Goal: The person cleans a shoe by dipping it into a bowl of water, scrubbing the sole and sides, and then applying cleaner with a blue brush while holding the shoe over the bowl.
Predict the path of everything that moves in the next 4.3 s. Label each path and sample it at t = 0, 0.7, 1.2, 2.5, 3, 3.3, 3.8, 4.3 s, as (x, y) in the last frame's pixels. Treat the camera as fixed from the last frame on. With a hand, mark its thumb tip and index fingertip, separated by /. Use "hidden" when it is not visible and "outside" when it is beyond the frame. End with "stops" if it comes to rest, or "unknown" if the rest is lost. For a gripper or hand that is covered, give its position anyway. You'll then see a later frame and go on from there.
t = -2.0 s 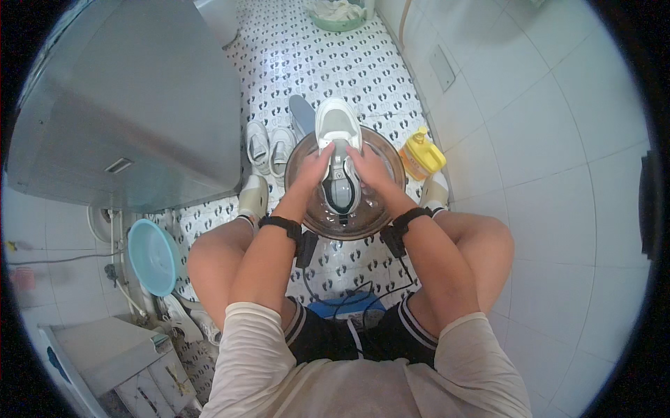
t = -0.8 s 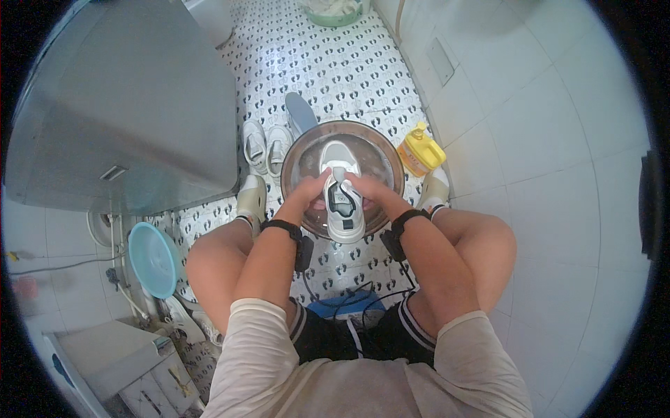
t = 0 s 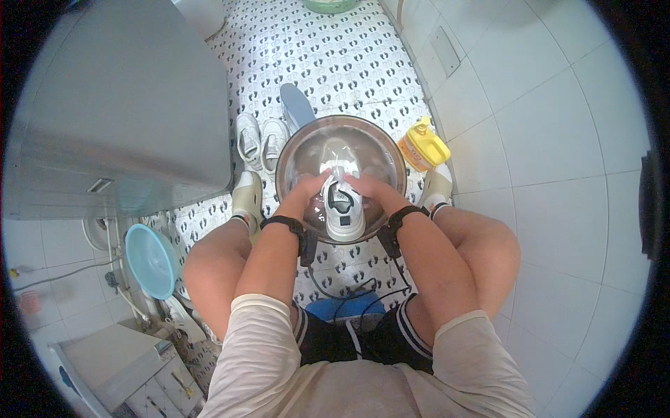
white sneaker with dark sole: (341, 188) (345, 179) (344, 177) (345, 185) (345, 178) (345, 178) (341, 175) (340, 145)
left hand: (327, 170)/(323, 183) (334, 162)/(333, 178) (332, 160)/(333, 175) (334, 168)/(330, 184) (333, 164)/(333, 178) (331, 161)/(332, 175) (325, 152)/(336, 156) (316, 141)/(325, 163)
right hand: (343, 174)/(349, 188) (352, 163)/(361, 177) (353, 160)/(366, 169) (354, 173)/(359, 185) (353, 166)/(360, 178) (356, 162)/(359, 180) (356, 156)/(359, 176) (369, 140)/(362, 180)

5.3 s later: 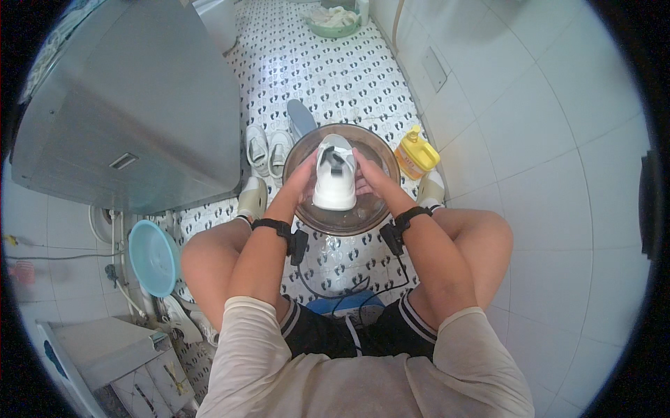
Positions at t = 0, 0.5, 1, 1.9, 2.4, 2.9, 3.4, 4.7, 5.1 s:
white sneaker with dark sole: (335, 172) (339, 183) (340, 188) (341, 189) (343, 180) (341, 149) (344, 146) (342, 186) (346, 193)
left hand: (319, 150)/(331, 155) (329, 172)/(324, 162) (330, 180)/(322, 168) (333, 179)/(332, 185) (331, 167)/(326, 163) (318, 143)/(319, 167) (319, 143)/(318, 165) (332, 178)/(328, 177) (335, 183)/(332, 184)
right hand: (356, 149)/(346, 166) (349, 173)/(351, 165) (349, 180)/(359, 171) (350, 180)/(355, 188) (355, 170)/(358, 166) (364, 142)/(359, 179) (363, 142)/(354, 172) (350, 177)/(357, 179) (352, 184)/(367, 180)

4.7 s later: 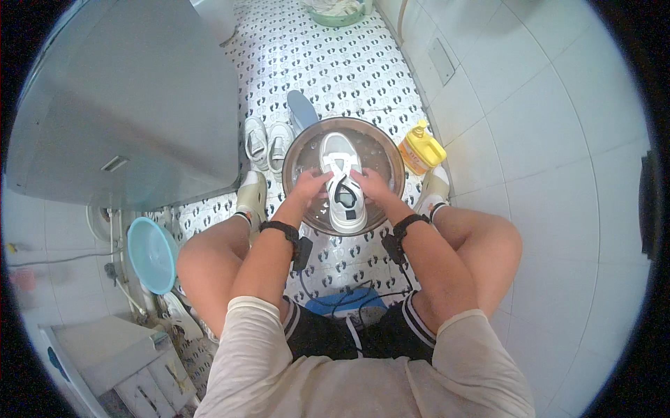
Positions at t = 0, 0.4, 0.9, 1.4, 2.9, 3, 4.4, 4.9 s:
white sneaker with dark sole: (342, 181) (346, 187) (343, 187) (343, 187) (342, 164) (341, 164) (342, 173) (340, 176)
left hand: (332, 172)/(327, 171) (335, 177)/(332, 177) (333, 178)/(328, 178) (336, 179)/(331, 181) (333, 161)/(327, 155) (332, 160)/(327, 154) (337, 180)/(329, 181) (336, 183)/(325, 181)
right hand: (351, 171)/(358, 172) (353, 178)/(369, 173) (351, 179)/(369, 172) (350, 178)/(359, 182) (352, 157)/(362, 158) (351, 157)/(361, 157) (350, 184)/(363, 184) (352, 188)/(366, 186)

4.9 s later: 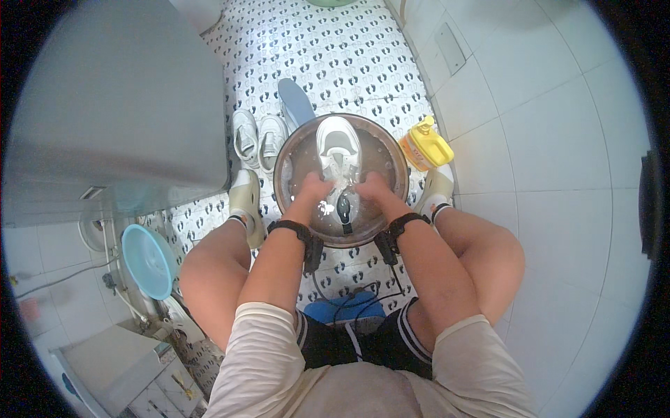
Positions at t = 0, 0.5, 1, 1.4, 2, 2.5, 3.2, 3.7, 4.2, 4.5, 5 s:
white sneaker with dark sole: (340, 175) (344, 171) (344, 160) (345, 151) (346, 143) (345, 147) (346, 149) (345, 147) (346, 149) (337, 145) (339, 133)
left hand: (337, 183)/(324, 179) (336, 181)/(332, 179) (336, 172)/(335, 172) (345, 158)/(338, 154) (339, 158)/(332, 146) (333, 166)/(332, 137) (339, 163)/(322, 120) (338, 159)/(320, 118) (341, 160)/(320, 119) (334, 156)/(317, 117) (331, 146)/(327, 132)
right hand: (354, 187)/(368, 184) (352, 185)/(362, 180) (351, 178)/(362, 173) (348, 161)/(359, 158) (351, 161)/(360, 145) (359, 166)/(364, 134) (364, 160)/(376, 117) (362, 155)/(373, 114) (362, 156)/(374, 115) (357, 153)/(371, 112) (361, 150)/(359, 128)

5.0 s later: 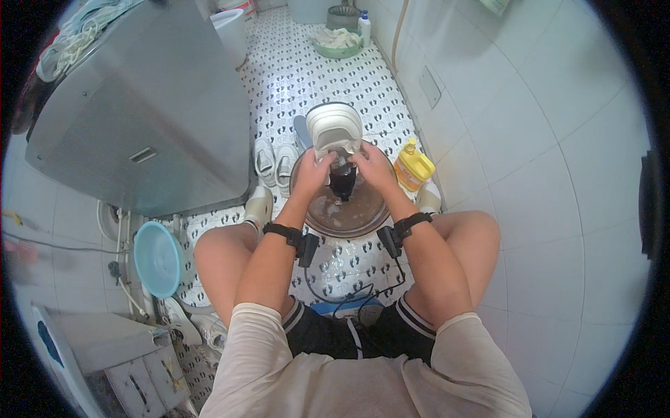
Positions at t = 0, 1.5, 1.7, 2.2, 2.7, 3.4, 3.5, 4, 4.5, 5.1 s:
white sneaker with dark sole: (337, 146) (329, 155) (323, 152) (320, 149) (318, 148) (326, 153) (325, 152) (333, 160) (334, 180) (331, 184)
left hand: (331, 156)/(328, 147) (302, 144)/(319, 144) (294, 142)/(313, 142) (296, 148)/(314, 147) (297, 148)/(314, 146) (314, 155)/(319, 157) (311, 154)/(315, 154) (313, 159)/(315, 162) (319, 173)/(316, 178) (325, 179)/(311, 178)
right hand: (353, 157)/(352, 143) (343, 166)/(351, 163) (335, 168)/(357, 154) (333, 167)/(359, 146) (333, 168)/(359, 143) (343, 157)/(346, 166) (345, 156)/(342, 170) (340, 167)/(351, 164) (334, 185)/(344, 186) (334, 189)/(349, 186)

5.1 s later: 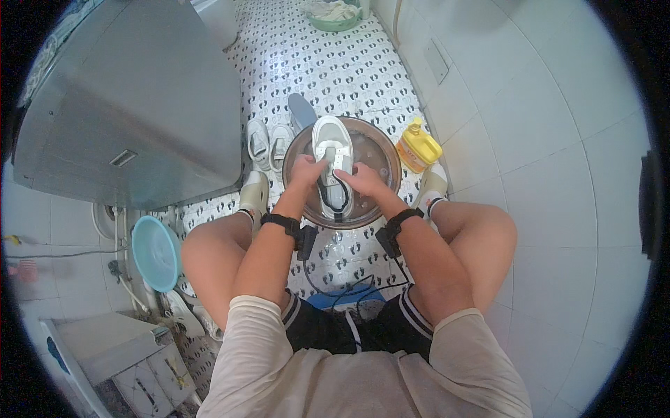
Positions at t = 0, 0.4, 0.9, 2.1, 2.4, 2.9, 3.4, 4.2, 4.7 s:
blue brush with orange handle: hidden hidden hidden (388, 168) (398, 156) (386, 138) (379, 153) (373, 162) (370, 159)
left hand: (326, 162)/(311, 160) (335, 151)/(316, 142) (383, 156)/(376, 144) (397, 148)/(390, 141) (389, 148)/(385, 135) (366, 166)/(364, 151) (354, 182)/(357, 164) (353, 188)/(355, 166) (349, 182)/(350, 165)
right hand: (336, 173)/(353, 168) (352, 166)/(362, 164) (393, 154)/(393, 156) (388, 175)/(388, 176) (399, 167)/(398, 168) (395, 147)/(392, 154) (379, 166)/(379, 159) (376, 176)/(375, 166) (370, 170)/(373, 162)

